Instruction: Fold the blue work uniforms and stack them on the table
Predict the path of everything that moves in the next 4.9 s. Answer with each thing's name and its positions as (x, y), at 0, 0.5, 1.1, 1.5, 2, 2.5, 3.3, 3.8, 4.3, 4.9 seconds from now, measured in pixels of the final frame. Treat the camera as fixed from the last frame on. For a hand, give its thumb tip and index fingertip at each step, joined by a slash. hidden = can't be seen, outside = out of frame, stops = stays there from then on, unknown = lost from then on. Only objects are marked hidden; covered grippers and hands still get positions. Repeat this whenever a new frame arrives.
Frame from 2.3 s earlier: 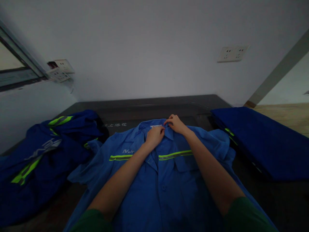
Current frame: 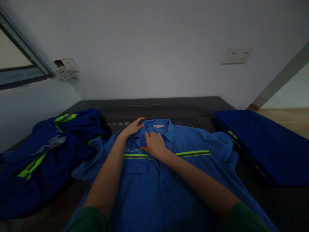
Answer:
left hand: (143, 125)/(145, 119) (138, 129)/(146, 119) (144, 126)/(152, 122) (150, 142)/(155, 137) (163, 138)/(161, 140) (168, 143)/(164, 140) (172, 141)/(172, 138) (170, 141)/(170, 135) (168, 142)/(168, 139) (166, 144)/(166, 141)
right hand: (141, 147)/(146, 137) (152, 139)/(150, 136) (160, 133)/(156, 133) (170, 133)/(165, 136) (172, 125)/(168, 125) (168, 128)/(172, 125) (171, 127)/(172, 122) (175, 125)/(174, 122) (171, 125)/(170, 122) (170, 126)/(169, 123)

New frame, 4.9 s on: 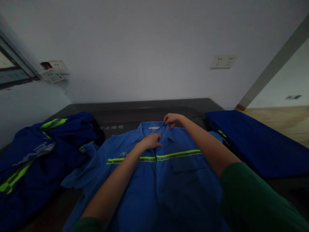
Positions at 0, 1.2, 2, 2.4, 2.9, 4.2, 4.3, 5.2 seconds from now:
light blue short-sleeved work shirt: (159, 182) (160, 183) (160, 184) (159, 184) (161, 185) (160, 187) stops
left hand: (161, 146)/(161, 142) (163, 137)/(165, 130) (158, 133)/(160, 128) (143, 136)/(143, 127) (147, 141)/(149, 133) (151, 157)/(153, 155) (151, 167)/(156, 161) (154, 168)/(160, 159)
right hand: (165, 127)/(164, 125) (172, 135)/(169, 131) (166, 133)/(163, 126) (161, 132)/(161, 125) (158, 138)/(156, 132) (157, 150)/(158, 149) (157, 150)/(158, 149) (160, 143)/(157, 140)

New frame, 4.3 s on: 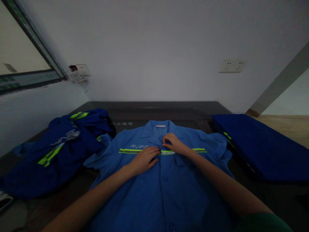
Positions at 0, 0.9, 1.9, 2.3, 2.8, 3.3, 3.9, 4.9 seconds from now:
light blue short-sleeved work shirt: (164, 177) (164, 178) (164, 177) (163, 177) (163, 174) (162, 169) stops
left hand: (157, 159)/(161, 154) (160, 159)/(165, 153) (148, 143)/(149, 135) (138, 128)/(138, 125) (140, 124)/(140, 125) (142, 120)/(141, 120) (109, 138)/(110, 135) (105, 139)/(101, 139)
right hand: (163, 145)/(163, 144) (166, 139)/(163, 136) (172, 143)/(171, 134) (181, 127)/(181, 124) (179, 124)/(180, 125) (177, 121)/(178, 120) (162, 121)/(159, 119) (139, 140)/(140, 133)

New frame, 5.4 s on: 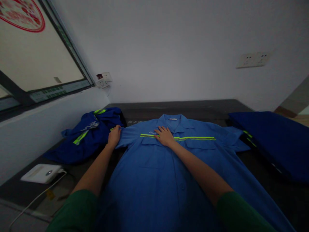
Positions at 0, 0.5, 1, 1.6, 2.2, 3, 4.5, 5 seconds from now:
light blue short-sleeved work shirt: (177, 165) (175, 164) (176, 165) (175, 165) (176, 171) (180, 186) (180, 171) (181, 187)
left hand: (120, 129)/(121, 128) (123, 126)/(121, 121) (122, 130)/(119, 125) (120, 135)/(121, 131) (119, 150)/(119, 153) unknown

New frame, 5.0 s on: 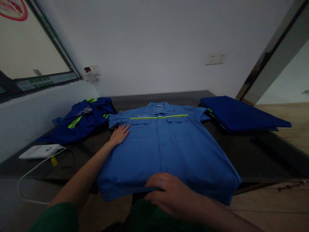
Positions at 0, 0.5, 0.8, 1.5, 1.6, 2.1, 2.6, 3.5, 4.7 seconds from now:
left hand: (129, 131)/(130, 126) (162, 124)/(165, 119) (167, 123)/(166, 118) (170, 120)/(172, 117) (173, 121)/(176, 117) (186, 109)/(186, 106) stops
right hand: (152, 202)/(146, 201) (235, 192)/(228, 186) (231, 195)/(222, 186) (214, 118)/(213, 119) (208, 114)/(210, 112) (203, 116)/(204, 110) (211, 120)/(207, 116) (207, 103)/(210, 106) (207, 112)/(212, 106)

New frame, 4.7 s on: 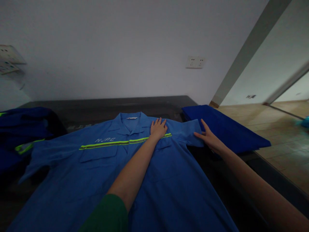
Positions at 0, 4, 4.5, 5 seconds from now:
light blue short-sleeved work shirt: (128, 175) (136, 182) (139, 176) (140, 191)
left hand: (166, 126)/(165, 120) (84, 114)/(83, 114) (130, 120)/(130, 120) (146, 132)/(149, 126)

